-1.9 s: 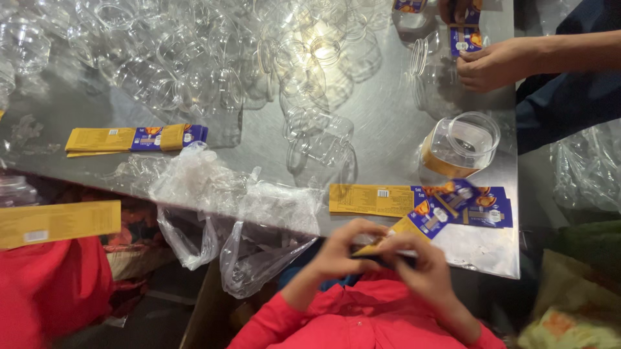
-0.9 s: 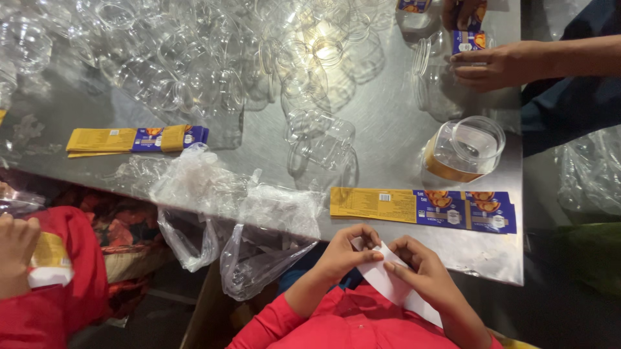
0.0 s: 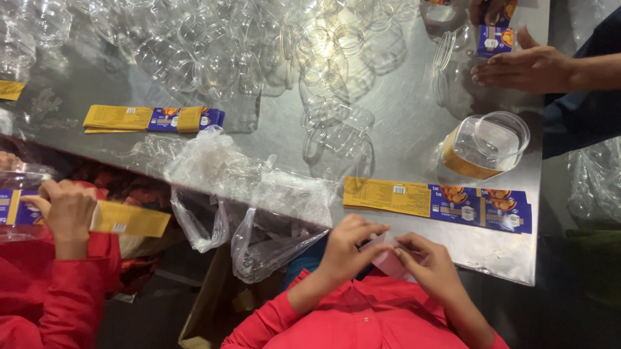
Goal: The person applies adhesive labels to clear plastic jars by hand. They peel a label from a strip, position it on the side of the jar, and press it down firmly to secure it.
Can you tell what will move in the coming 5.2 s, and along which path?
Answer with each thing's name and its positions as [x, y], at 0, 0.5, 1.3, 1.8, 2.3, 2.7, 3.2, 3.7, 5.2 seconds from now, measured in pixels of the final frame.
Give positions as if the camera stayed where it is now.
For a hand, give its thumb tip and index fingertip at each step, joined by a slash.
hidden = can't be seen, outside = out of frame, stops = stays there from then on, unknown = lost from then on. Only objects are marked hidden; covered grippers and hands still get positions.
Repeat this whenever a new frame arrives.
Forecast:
purple and yellow label: [390, 260] [385, 259] [376, 256] [497, 269] [380, 283] [385, 285] [377, 193] [404, 208] [238, 316]
clear plastic jar: [339, 127] [339, 127] [339, 127] [340, 118] [380, 285] [382, 288] [378, 190] [405, 204] [236, 311]
left hand: [383, 249]/[381, 231] [339, 217]/[348, 220] [366, 251]/[369, 235] [331, 131]/[308, 106] [368, 246]/[388, 238] [346, 294]/[391, 241] [346, 210]/[337, 165] [396, 227]/[367, 178] [223, 273]/[202, 264]
right hand: [398, 252]/[396, 242] [399, 254]/[390, 247] [376, 231]/[362, 227] [506, 248]/[509, 246] [394, 287]/[385, 274] [400, 286]/[389, 274] [392, 250]/[405, 239] [393, 258]/[407, 247] [375, 213]/[373, 207]

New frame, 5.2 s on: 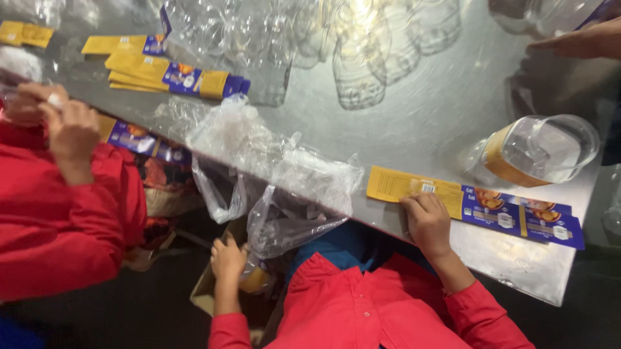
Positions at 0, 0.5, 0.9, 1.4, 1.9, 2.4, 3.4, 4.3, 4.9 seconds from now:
purple and yellow label: [462, 202] [481, 207] [486, 220] [481, 211] [513, 234] [431, 259] [396, 246] [605, 282] [417, 266]
clear plastic jar: hidden hidden hidden hidden hidden hidden hidden [264, 54] [394, 276]
left hand: [245, 238]/[227, 226] [405, 206]/[408, 193] [408, 220]/[413, 213] [408, 229]/[418, 203] [406, 182]/[406, 180] [424, 230]/[428, 219] [353, 225]/[351, 203] [256, 92]/[263, 84] [374, 243]/[406, 231]
right hand: [408, 206]/[407, 200] [420, 223]/[424, 216] [414, 228]/[413, 220] [437, 234]/[451, 212] [430, 245]/[438, 226] [427, 238]/[428, 225] [402, 225]/[395, 214] [538, 261]/[539, 230] [413, 271]/[409, 262]

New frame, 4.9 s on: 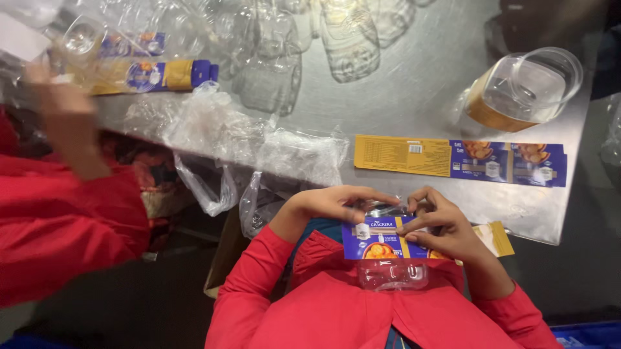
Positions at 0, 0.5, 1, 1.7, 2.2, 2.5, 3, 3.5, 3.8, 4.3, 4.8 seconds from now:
purple and yellow label: [403, 239] [404, 231] [396, 143] [427, 184] [407, 178] [270, 259] hidden hidden hidden hidden hidden
clear plastic jar: [390, 247] [389, 238] [395, 129] [424, 183] [394, 178] [262, 255] hidden hidden hidden hidden hidden
purple and yellow label: [451, 158] [451, 158] [451, 158] [451, 158] [451, 158] [451, 158] [452, 151] [439, 196] [437, 202] [428, 207] [494, 215]
left hand: [363, 218]/[396, 201] [357, 229]/[386, 190] [378, 151]/[348, 122] [405, 184]/[404, 157] [401, 184]/[382, 153] [264, 238]/[253, 220] [309, 188]/[299, 178] [403, 200]/[403, 187] [368, 166]/[376, 171] [383, 175]/[389, 174] [407, 199]/[410, 187]
right hand: [409, 239]/[404, 230] [427, 238]/[418, 225] [398, 205]/[408, 184] [431, 198]/[441, 193] [423, 175]/[419, 158] [388, 172]/[389, 155] [403, 172]/[400, 166] [407, 204]/[409, 196] [425, 202]/[421, 197] [420, 206]/[413, 197] [541, 215]/[540, 205]

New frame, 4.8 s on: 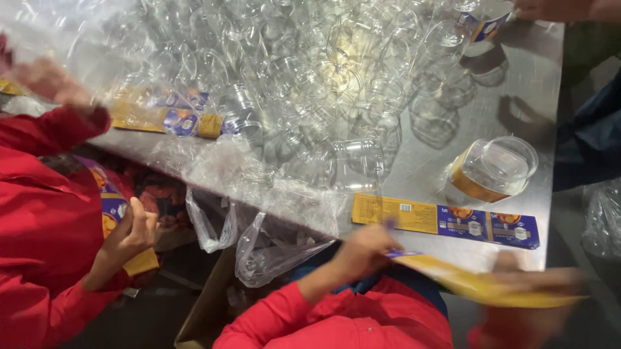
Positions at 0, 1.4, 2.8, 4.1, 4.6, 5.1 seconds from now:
purple and yellow label: [471, 281] [416, 278] [388, 283] [367, 283] [527, 317] [550, 306]
clear plastic jar: [353, 165] [353, 165] [353, 165] [353, 165] [353, 165] [356, 204]
left hand: [393, 260]/[397, 249] [281, 237]/[287, 240] [263, 225]/[255, 220] [343, 278]/[348, 258] [346, 190]/[314, 162] [345, 199]/[339, 170]
right hand: [511, 284]/[510, 275] [424, 271]/[415, 263] [385, 263]/[381, 261] [360, 260]/[355, 254] [534, 311]/[533, 286] [602, 310]/[610, 303]

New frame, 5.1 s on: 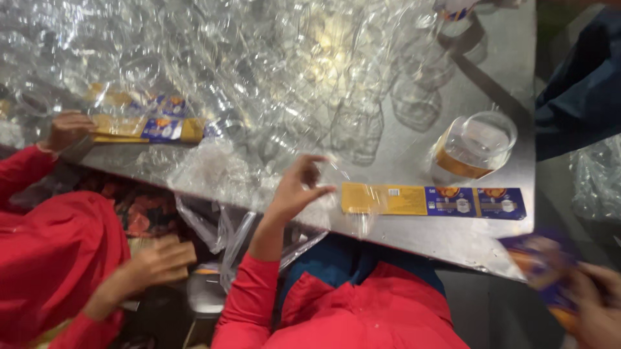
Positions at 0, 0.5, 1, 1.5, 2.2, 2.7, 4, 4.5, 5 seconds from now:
purple and yellow label: [548, 276] [375, 290] [381, 282] [374, 200] [394, 231] [339, 246] hidden hidden hidden
clear plastic jar: [347, 197] [372, 292] [374, 288] [373, 186] [394, 233] [341, 246] hidden hidden hidden
purple and yellow label: [426, 201] [426, 201] [426, 201] [426, 201] [426, 201] [426, 201] [426, 216] [427, 222] [439, 242]
left hand: [335, 193]/[325, 164] [340, 278]/[377, 244] [342, 290]/[378, 241] [360, 206]/[328, 166] [377, 219]/[365, 198] [330, 243]/[319, 213] [374, 238]/[376, 223] [348, 223]/[355, 227] [361, 223]/[365, 214]
right hand: [600, 275]/[608, 268] [392, 283]/[383, 273] [400, 276]/[388, 263] [379, 256]/[385, 242] [398, 237]/[411, 232] [380, 218]/[384, 196] [382, 246]/[378, 234] [391, 246]/[384, 238] [551, 270]/[526, 265]

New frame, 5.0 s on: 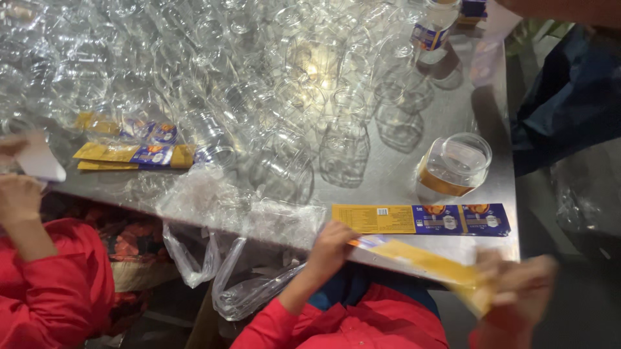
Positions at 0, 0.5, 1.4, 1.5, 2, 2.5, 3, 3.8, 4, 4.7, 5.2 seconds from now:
purple and yellow label: [427, 262] [439, 284] [389, 290] [391, 289] [386, 276] [382, 277] [389, 271] [360, 278] [358, 238] [449, 238] [434, 243]
clear plastic jar: hidden hidden hidden hidden hidden hidden hidden [277, 179] [277, 179] [269, 180] [287, 219]
left hand: [352, 245]/[355, 237] [366, 286]/[359, 275] [370, 268]/[373, 254] [371, 268]/[374, 254] [342, 247]/[347, 247] [344, 251]/[347, 249] [283, 253]/[291, 251] [343, 270]/[341, 249] [339, 227]/[338, 207] [281, 212]/[269, 180] [296, 225]/[274, 181]
right hand: [531, 285]/[508, 281] [373, 303]/[357, 284] [384, 284]/[381, 266] [382, 277]/[380, 265] [389, 264]/[383, 258] [384, 265]/[380, 262] [391, 254]/[385, 251] [357, 255]/[347, 249] [369, 247]/[365, 234] [468, 235]/[468, 238] [450, 239]/[450, 238]

